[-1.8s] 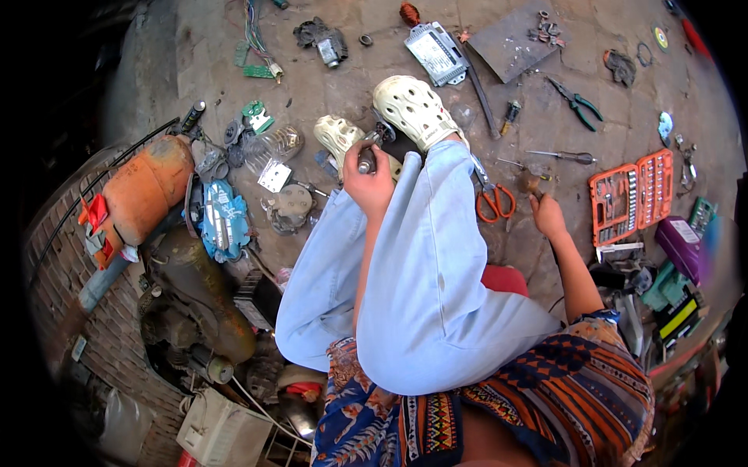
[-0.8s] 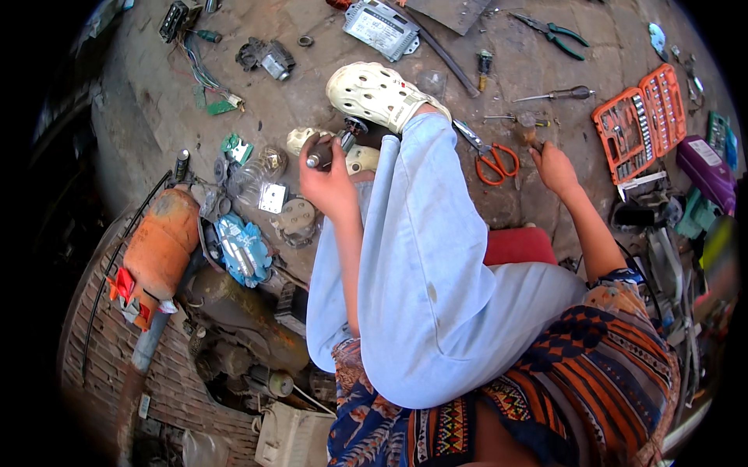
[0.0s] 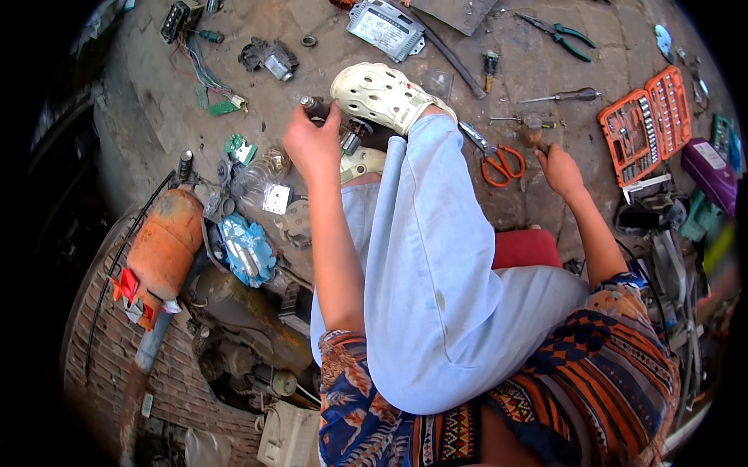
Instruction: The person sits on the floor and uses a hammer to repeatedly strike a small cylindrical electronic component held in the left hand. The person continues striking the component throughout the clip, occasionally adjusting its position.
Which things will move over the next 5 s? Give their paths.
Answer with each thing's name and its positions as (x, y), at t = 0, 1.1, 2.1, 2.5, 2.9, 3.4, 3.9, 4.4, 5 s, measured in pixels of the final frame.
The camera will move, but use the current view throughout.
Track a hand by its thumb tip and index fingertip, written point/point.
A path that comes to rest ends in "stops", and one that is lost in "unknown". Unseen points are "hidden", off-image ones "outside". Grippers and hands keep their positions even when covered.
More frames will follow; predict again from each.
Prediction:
rusty hammer: hidden (534, 137) (535, 138) (535, 138) (535, 137) (525, 124) (315, 90) (337, 47) (386, 21)
large brown-handled screwdriver: (318, 110) (328, 112) (318, 108) (320, 111) (320, 114) (329, 111) (324, 113) (334, 119) (302, 167)
left hand: (334, 105)/(319, 107) (340, 103)/(326, 109) (331, 97)/(315, 107) (330, 99)/(316, 112) (333, 101)/(318, 113) (340, 101)/(326, 111) (342, 104)/(327, 111) (347, 111)/(332, 121) (307, 147)/(304, 154)

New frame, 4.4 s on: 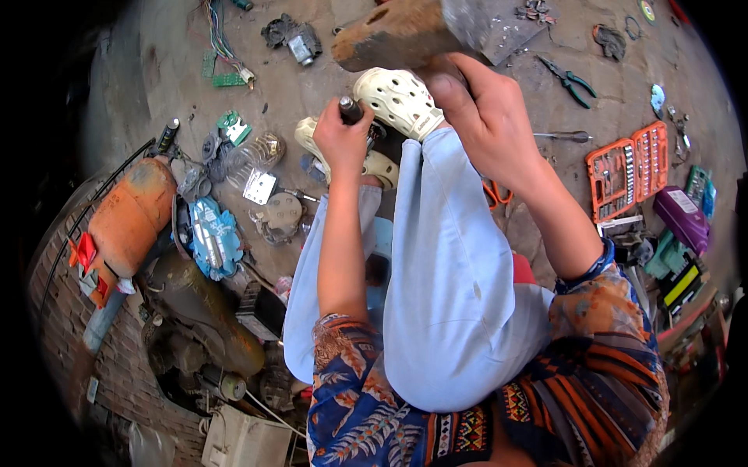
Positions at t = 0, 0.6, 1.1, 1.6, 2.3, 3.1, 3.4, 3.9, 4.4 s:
rusty hammer: (415, 35) (460, 29) (488, 80) (491, 80) (495, 86) (490, 84) (492, 86) (484, 86) (484, 86)
large brown-handled screwdriver: (351, 112) (307, 154) (338, 159) (375, 155) (400, 171) (405, 173) stops
left hand: (366, 108)/(348, 114) (317, 134)/(312, 141) (352, 143)/(341, 143) (382, 146)/(374, 142) (409, 168)/(401, 160) (419, 164)/(411, 150) stops
right hand: (414, 84)/(439, 97) (476, 60)/(475, 96) (499, 106)/(501, 134) (503, 105)/(504, 133) (507, 110)/(503, 133) (504, 108)/(503, 132) stops

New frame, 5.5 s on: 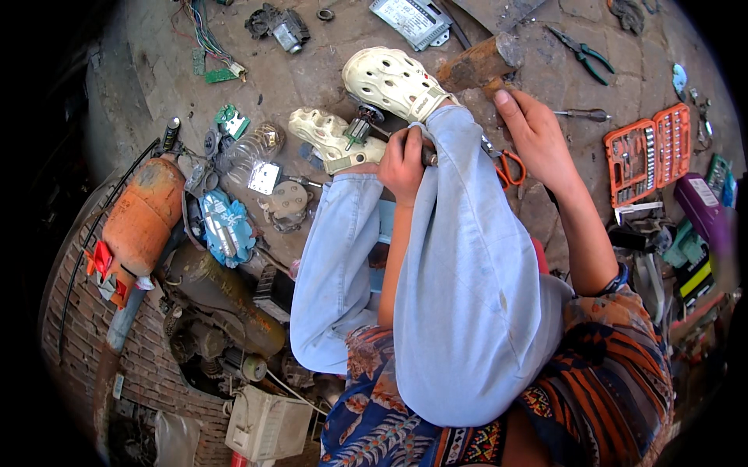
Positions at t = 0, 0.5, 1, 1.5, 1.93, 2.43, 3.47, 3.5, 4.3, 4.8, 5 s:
rusty hammer: (480, 65) (481, 68) (483, 68) (485, 71) (540, 164) (429, 156) (448, 190) (456, 194) (471, 156) (494, 131) (491, 130)
large brown-handled screwdriver: (416, 151) (423, 146) (423, 145) (408, 153) (398, 143) (381, 134) (373, 153) (374, 158) (308, 188) (329, 162) (336, 154)
left hand: (420, 140)/(416, 127) (428, 136)/(422, 123) (426, 136)/(420, 122) (413, 138)/(406, 124) (404, 132)/(393, 121) (392, 132)/(382, 122) (379, 139)/(375, 131) (379, 139)/(375, 131) (319, 159)/(314, 154) (338, 140)/(333, 134) (345, 135)/(341, 129)
right hand: (497, 93)/(508, 120) (497, 94)/(510, 121) (499, 94)/(512, 121) (502, 98)/(509, 121) (507, 156)/(515, 143) (453, 161)/(466, 142) (449, 183)/(456, 152) (455, 185)/(464, 154) (490, 162)/(497, 146) (508, 151)/(498, 131) (507, 151)/(499, 131)

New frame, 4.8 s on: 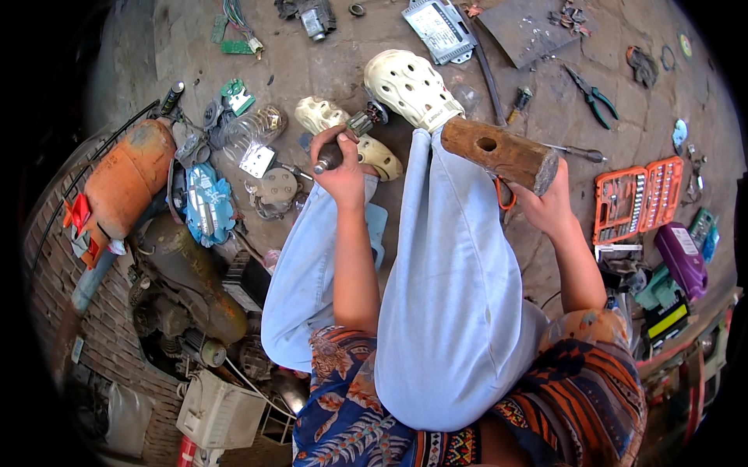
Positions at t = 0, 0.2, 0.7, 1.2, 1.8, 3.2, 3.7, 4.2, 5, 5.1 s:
rusty hammer: (500, 154) (497, 153) (502, 144) (493, 144) (485, 143) (492, 92) (486, 96) (480, 185) (522, 106) (523, 110)
large brown-handled screwdriver: (331, 155) (340, 149) (336, 137) (343, 140) (353, 131) (336, 152) (359, 153) (356, 150) (324, 158) (330, 156)
left hand: (344, 135)/(341, 129) (353, 132)/(350, 124) (349, 121)/(348, 116) (354, 121)/(352, 116) (363, 115)/(362, 111) (347, 131)/(347, 125) (365, 134)/(362, 127) (364, 130)/(360, 124) (332, 137)/(332, 131) (339, 133)/(338, 127)
right hand: (510, 175)/(504, 154) (509, 174)/(505, 155) (503, 169)/(503, 150) (498, 167)/(500, 150) (487, 165)/(490, 149) (498, 118)/(497, 120) (489, 125)/(496, 140) (465, 191)/(480, 167) (529, 125)/(529, 152) (530, 130)/(530, 154)

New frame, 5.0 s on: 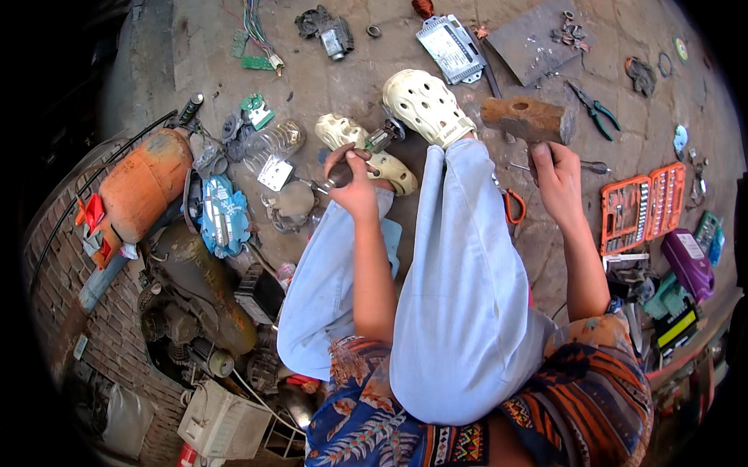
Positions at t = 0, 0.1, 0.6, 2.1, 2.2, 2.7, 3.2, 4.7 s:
rusty hammer: (527, 121) (530, 125) (522, 124) (553, 174) (549, 172) (547, 237) (538, 227) (538, 227)
large brown-handled screwdriver: (342, 173) (349, 171) (355, 161) (260, 338) (245, 334) (243, 348) (245, 341) (249, 331)
left hand: (350, 153)/(350, 147) (357, 149)/(356, 143) (363, 141)/(362, 137) (257, 326)/(247, 322) (246, 319)/(238, 315) (243, 329)/(234, 316) (247, 321)/(239, 309) (255, 311)/(248, 303)
right hand: (534, 139)/(535, 164) (535, 143)/(536, 166) (528, 144)/(528, 160) (541, 169)/(549, 166) (537, 172)/(548, 169) (536, 163)/(553, 169) (480, 138)/(469, 146) (486, 126)/(457, 129)

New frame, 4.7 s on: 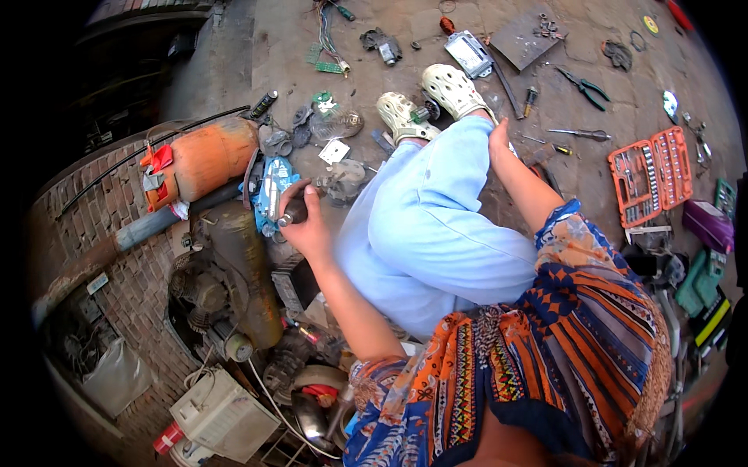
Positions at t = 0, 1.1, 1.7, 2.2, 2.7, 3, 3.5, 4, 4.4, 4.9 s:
large brown-handled screwdriver: (296, 210) (298, 215) (304, 206) (306, 203) (314, 204) (316, 204) (324, 196) (374, 134) (385, 145) (379, 137)
left hand: (307, 189)/(303, 184) (312, 190)/(308, 185) (318, 187)/(315, 183) (320, 183)/(317, 179) (325, 186)/(322, 182) (326, 188)/(323, 185) (336, 185)/(333, 181) (410, 129)/(406, 118) (421, 135)/(412, 121) (417, 124)/(409, 117)

